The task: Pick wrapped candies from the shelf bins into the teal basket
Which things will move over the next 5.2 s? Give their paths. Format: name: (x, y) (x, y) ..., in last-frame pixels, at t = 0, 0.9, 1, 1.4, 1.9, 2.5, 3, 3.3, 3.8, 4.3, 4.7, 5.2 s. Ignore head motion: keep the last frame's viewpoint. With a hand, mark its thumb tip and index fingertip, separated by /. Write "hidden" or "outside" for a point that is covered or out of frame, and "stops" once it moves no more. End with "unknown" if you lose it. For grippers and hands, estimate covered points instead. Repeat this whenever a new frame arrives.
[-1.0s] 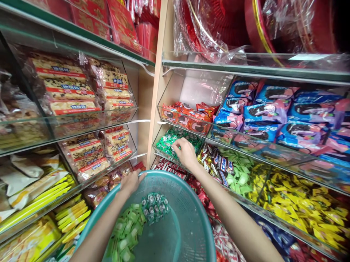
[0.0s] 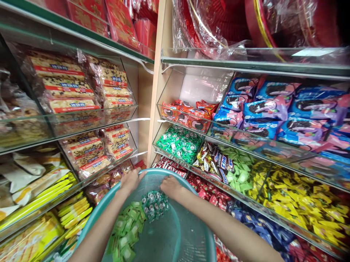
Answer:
green and white wrapped candy: hidden hidden hidden (173, 145) (175, 143) (160, 186) (161, 191) (160, 192) hidden hidden hidden hidden
right hand: (164, 188)/(164, 191) (167, 147)/(166, 150) (173, 141)/(171, 144) (176, 142)/(174, 144) (178, 139)/(176, 141) (165, 181)/(163, 185) (165, 190)/(162, 191) (165, 189)/(163, 190) (161, 177)/(160, 179) (176, 143)/(175, 141) (174, 145)/(173, 143) (176, 137)/(175, 139)

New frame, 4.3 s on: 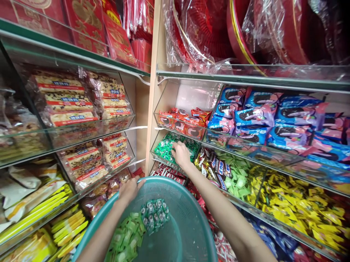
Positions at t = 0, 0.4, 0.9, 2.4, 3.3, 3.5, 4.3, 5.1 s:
green and white wrapped candy: hidden (171, 151) (173, 146) (161, 204) hidden hidden hidden hidden
green and white wrapped candy: hidden hidden hidden hidden hidden hidden (167, 153) (153, 175)
right hand: (174, 150)/(173, 148) (172, 152)/(171, 150) (174, 144)/(174, 146) (169, 210)/(165, 213) (167, 147)/(170, 149) (166, 149)/(171, 149) (169, 150)/(172, 149) (155, 169)/(154, 173)

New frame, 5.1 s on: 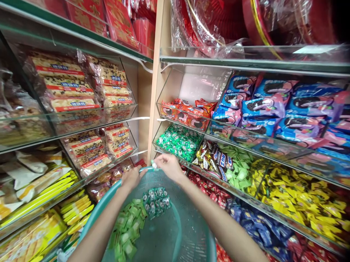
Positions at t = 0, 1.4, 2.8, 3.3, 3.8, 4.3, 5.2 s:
green and white wrapped candy: (155, 165) (153, 193) hidden hidden hidden hidden hidden
green and white wrapped candy: hidden hidden hidden (179, 149) (164, 192) (162, 193) hidden
left hand: (146, 169)/(142, 171) (155, 172)/(148, 173) (152, 169)/(147, 171) stops
right hand: (156, 159)/(155, 164) (154, 191)/(152, 195) (178, 153)/(180, 151) (179, 147)/(181, 150) (166, 189)/(166, 191) (162, 193)/(163, 193) (185, 147)/(185, 149)

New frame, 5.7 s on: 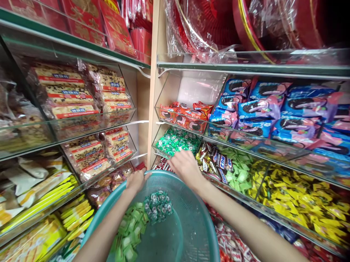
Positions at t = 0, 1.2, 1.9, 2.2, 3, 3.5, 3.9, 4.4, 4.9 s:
teal plastic basket: (154, 226) (152, 226) (153, 219) (152, 219) (153, 221) stops
green and white wrapped candy: (169, 161) (165, 203) hidden hidden hidden hidden hidden hidden hidden
green and white wrapped candy: hidden hidden hidden hidden (168, 149) (168, 145) (164, 194) (166, 196) hidden
right hand: (170, 162)/(174, 166) (165, 200)/(167, 201) (168, 146)/(168, 148) (165, 150)/(169, 151) (167, 152)/(170, 152) (167, 144)/(169, 146) (168, 195)/(166, 196) (170, 197)/(168, 198) (169, 188)/(168, 189)

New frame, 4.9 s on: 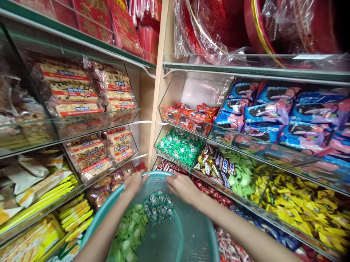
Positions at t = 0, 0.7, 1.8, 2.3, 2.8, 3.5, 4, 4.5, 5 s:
green and white wrapped candy: hidden (178, 153) (163, 196) (166, 203) (168, 202) (167, 195) hidden hidden hidden
green and white wrapped candy: hidden hidden hidden hidden hidden hidden hidden (182, 148) (158, 179)
right hand: (171, 190)/(169, 191) (178, 152)/(180, 147) (161, 192)/(168, 197) (165, 202)/(171, 207) (170, 201)/(172, 207) (167, 191)/(170, 195) (184, 151)/(184, 151) (185, 150)/(184, 152) (160, 178)/(159, 182)

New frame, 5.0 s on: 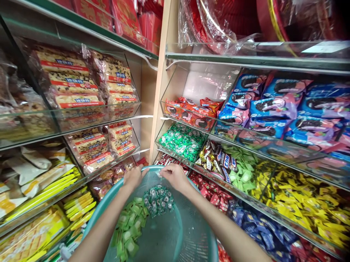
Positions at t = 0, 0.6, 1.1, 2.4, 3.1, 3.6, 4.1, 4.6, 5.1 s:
green and white wrapped candy: (159, 173) (168, 191) (166, 185) hidden hidden hidden hidden hidden hidden
green and white wrapped candy: hidden hidden hidden (177, 148) (172, 144) (156, 185) (164, 188) (165, 188) hidden
right hand: (161, 172)/(160, 176) (170, 189)/(169, 195) (167, 181)/(167, 186) (175, 152)/(176, 149) (172, 143)/(173, 145) (155, 182)/(158, 184) (164, 185)/(165, 192) (166, 182)/(165, 186) (184, 150)/(183, 152)

